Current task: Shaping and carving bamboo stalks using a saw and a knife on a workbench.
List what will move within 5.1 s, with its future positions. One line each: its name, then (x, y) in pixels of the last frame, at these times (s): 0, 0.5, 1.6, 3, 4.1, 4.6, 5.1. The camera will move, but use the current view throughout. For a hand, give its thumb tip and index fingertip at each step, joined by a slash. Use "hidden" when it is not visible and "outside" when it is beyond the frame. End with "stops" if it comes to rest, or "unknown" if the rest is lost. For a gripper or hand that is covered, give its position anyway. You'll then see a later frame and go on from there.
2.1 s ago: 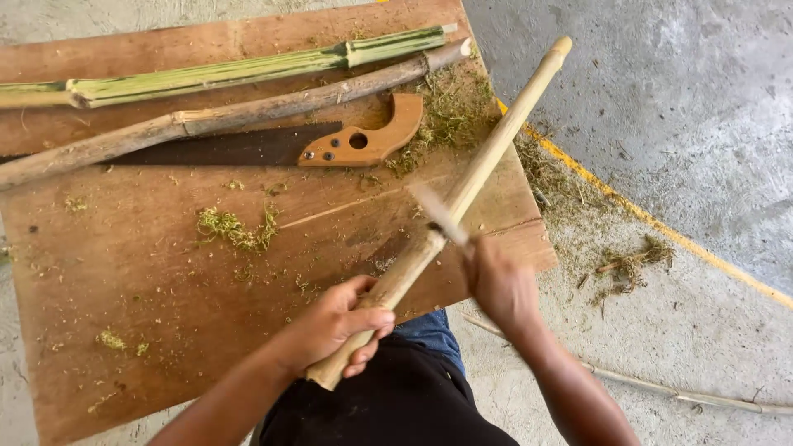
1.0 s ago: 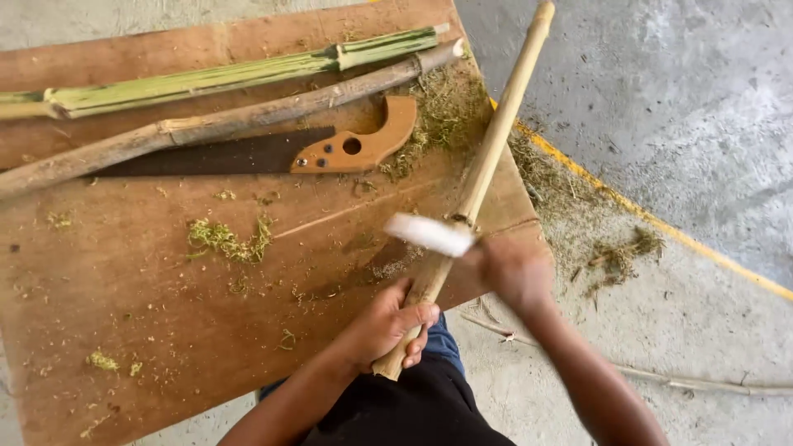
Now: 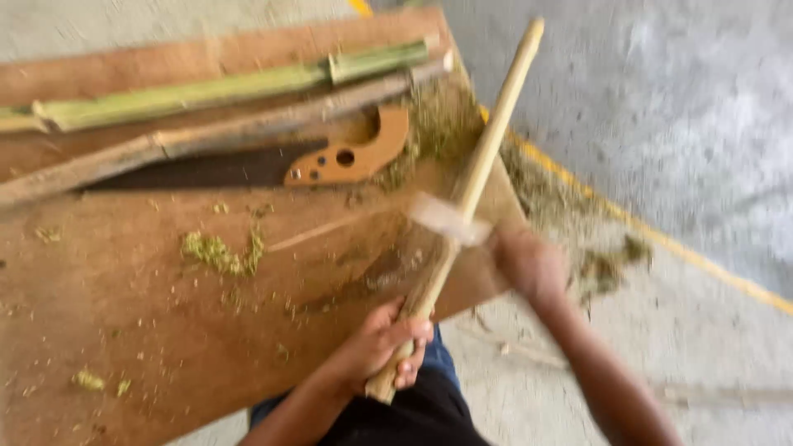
pale scraped bamboo stalk: (467, 204) (473, 199) (478, 186) (458, 190) (449, 190) (467, 202) (467, 203)
carving knife: (463, 228) (491, 185) (417, 302) (481, 200) (420, 245) (427, 253) (481, 206)
left hand: (425, 324)/(429, 315) (421, 323)/(425, 281) (434, 335)/(426, 305) (398, 311)/(417, 311) (387, 314)/(410, 319) (413, 334)/(413, 321) (406, 341)/(403, 297)
right hand: (496, 239)/(505, 242) (506, 204)/(521, 218) (479, 274)/(487, 263) (496, 219)/(507, 231) (455, 252)/(465, 248) (468, 250)/(476, 245) (490, 225)/(503, 238)

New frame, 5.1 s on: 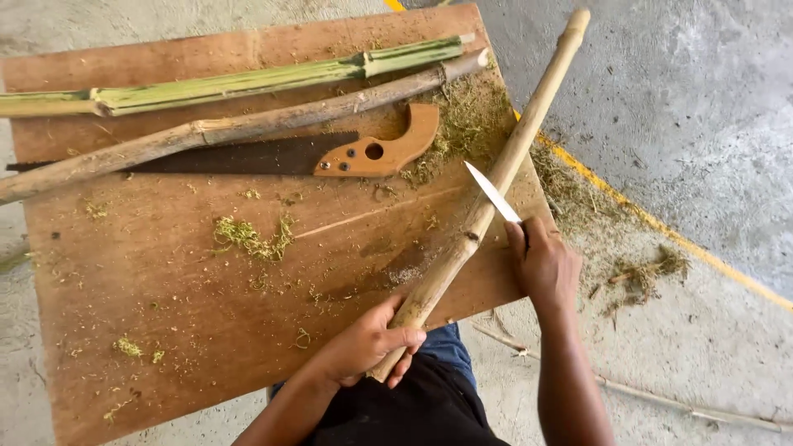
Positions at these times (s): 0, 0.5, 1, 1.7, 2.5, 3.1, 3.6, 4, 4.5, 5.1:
pale scraped bamboo stalk: (488, 201) (490, 195) (491, 183) (482, 179) (480, 182) (470, 183) (464, 189) (456, 183) (458, 171) (460, 180)
carving knife: (502, 204) (507, 207) (428, 290) (468, 218) (522, 170) (448, 225) (480, 188) (417, 259) (479, 163) (487, 169)
left hand: (421, 333)/(420, 291) (405, 324)/(414, 306) (405, 321)/(412, 305) (411, 313)/(415, 294) (406, 327)/(419, 289) (392, 316)/(405, 317) (385, 319)/(401, 323) (370, 316)/(388, 324) (377, 314)/(393, 325) (380, 315)/(394, 325)
right hand: (510, 224)/(523, 238) (513, 226)/(530, 227) (459, 281)/(477, 285) (480, 245)/(488, 247) (537, 195)/(553, 215) (461, 240)/(491, 250) (489, 213)/(501, 228) (452, 255)/(451, 255) (445, 269)/(454, 260) (489, 230)/(499, 220)

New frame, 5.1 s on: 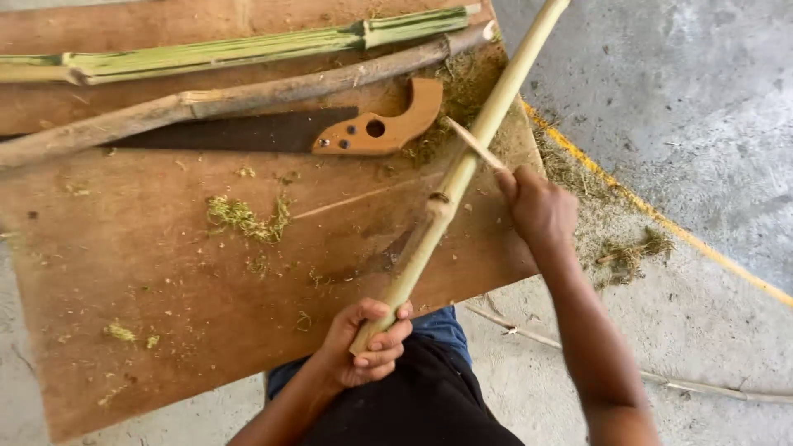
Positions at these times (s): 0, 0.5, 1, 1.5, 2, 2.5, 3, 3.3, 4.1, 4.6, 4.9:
pale scraped bamboo stalk: (463, 168) (469, 173) (490, 184) (495, 175) (279, 284) (318, 272) (373, 256) (394, 253) (394, 247) stops
carving knife: (487, 156) (423, 240) (478, 194) (536, 192) (438, 341) (673, 296) (509, 216) (409, 232) (424, 207) (434, 189) (425, 187)
left hand: (383, 307)/(398, 316) (407, 322)/(415, 322) (430, 359)/(430, 322) (460, 382)/(447, 335) (269, 272)/(274, 261) (308, 300)/(283, 287) (378, 289)/(358, 271) (373, 318)/(366, 309) (373, 313)/(353, 268) (374, 307)/(361, 258) (380, 295)/(363, 252)
right hand: (490, 218)/(499, 209) (438, 251)/(465, 247) (464, 216)/(489, 215) (489, 241)/(485, 204) (453, 386)/(418, 335) (660, 270)/(664, 264) (509, 231)/(506, 220) (430, 252)/(441, 244) (449, 221)/(470, 228) (470, 198)/(486, 203) (431, 227)/(449, 226)

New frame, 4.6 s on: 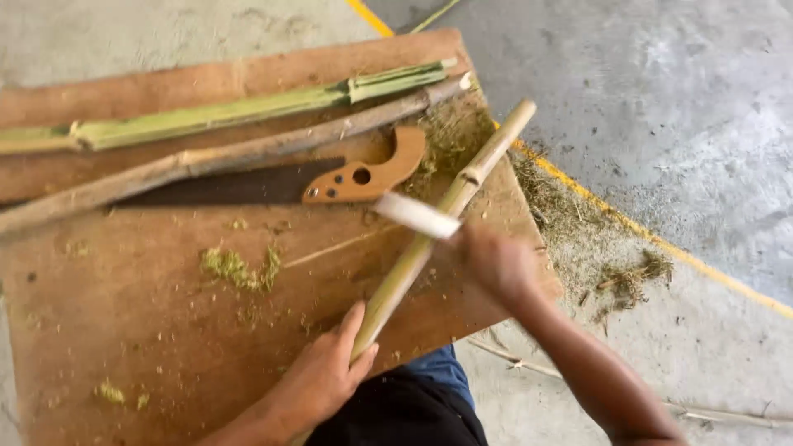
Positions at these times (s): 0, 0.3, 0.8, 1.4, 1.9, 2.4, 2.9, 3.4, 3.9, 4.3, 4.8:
pale scraped bamboo stalk: (396, 282) (396, 278) (405, 272) (386, 276) (353, 285) (367, 250) (430, 243) (466, 218) (482, 205) (482, 214) (486, 203)
carving knife: (434, 222) (425, 220) (450, 208) (457, 190) (481, 161) (453, 191) (407, 279) (438, 273) (450, 276) (468, 263) (496, 228)
left hand: (377, 345)/(364, 294) (382, 332)/(365, 287) (382, 339)/(366, 287) (387, 301)/(373, 266) (274, 390)/(259, 327) (314, 307)/(297, 283) (394, 320)/(378, 300) (439, 325)/(437, 294) (461, 318)/(452, 279) (464, 317)/(453, 277) (470, 314)/(460, 272)
right hand: (470, 230)/(485, 234) (432, 260)/(450, 257) (482, 229)/(498, 231) (470, 208)/(496, 226) (487, 180)/(506, 205) (466, 215)/(485, 233) (428, 291)/(451, 293) (449, 307)/(471, 302) (466, 296)/(486, 301) (481, 283)/(498, 289) (500, 266)/(508, 270)

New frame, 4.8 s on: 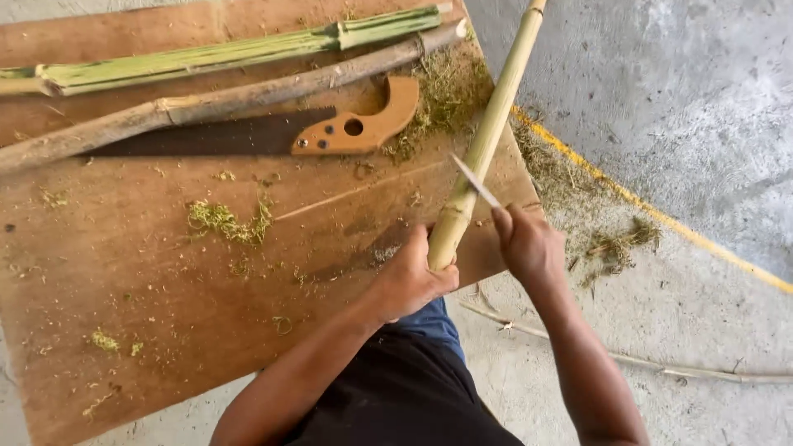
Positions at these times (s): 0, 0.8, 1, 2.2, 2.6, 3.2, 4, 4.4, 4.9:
pale scraped bamboo stalk: (476, 164) (481, 147) (482, 149) (497, 142) (497, 150) (500, 136) (502, 135) (500, 139) (501, 144)
carving knife: (484, 192) (456, 210) (460, 209) (487, 192) (463, 229) (506, 174) (461, 208) (445, 240) (443, 251)
left hand: (458, 275)/(449, 235) (460, 272)/(439, 229) (452, 271)/(437, 233) (451, 263)/(436, 235) (455, 279)/(442, 244) (451, 276)/(436, 242) (450, 276)/(431, 247) (441, 269)/(433, 249) (445, 279)/(430, 243)
right hand: (489, 230)/(496, 235) (461, 247)/(485, 256) (476, 234)/(494, 246) (496, 224)/(508, 241) (487, 233)/(504, 249) (510, 216)/(519, 222) (475, 235)/(501, 246) (488, 240)/(505, 250) (492, 228)/(504, 241)

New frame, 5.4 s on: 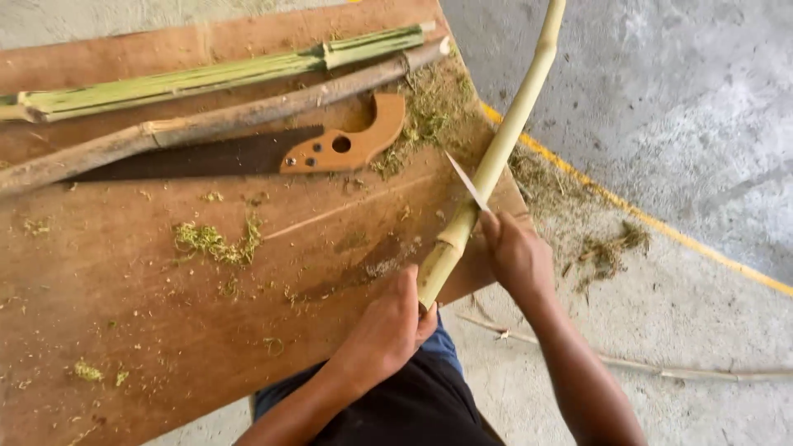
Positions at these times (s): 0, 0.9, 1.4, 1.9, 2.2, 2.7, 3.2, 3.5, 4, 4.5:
pale scraped bamboo stalk: (501, 149) (463, 158) (441, 157) (444, 157) (445, 158) (448, 153) (452, 145) (449, 153) (448, 151) (451, 146)
carving knife: (476, 195) (439, 203) (426, 197) (413, 285) (405, 315) (415, 303) (442, 250) (431, 267) (431, 259) (416, 280)
left hand: (439, 297)/(416, 255) (432, 322)/(429, 305) (426, 313)/(420, 301) (427, 312)/(414, 287) (422, 316)/(421, 296) (427, 315)/(409, 286) (425, 318)/(424, 286) (431, 316)/(431, 294) (423, 307)/(421, 279) (429, 297)/(423, 274)
right hand: (489, 208)/(501, 227) (448, 222)/(457, 233) (437, 219)/(449, 228) (430, 297)/(452, 297) (454, 263)/(459, 267) (447, 280)/(465, 284) (463, 268)/(465, 261) (442, 280)/(458, 279) (433, 298)/(455, 295) (454, 252)/(467, 253)

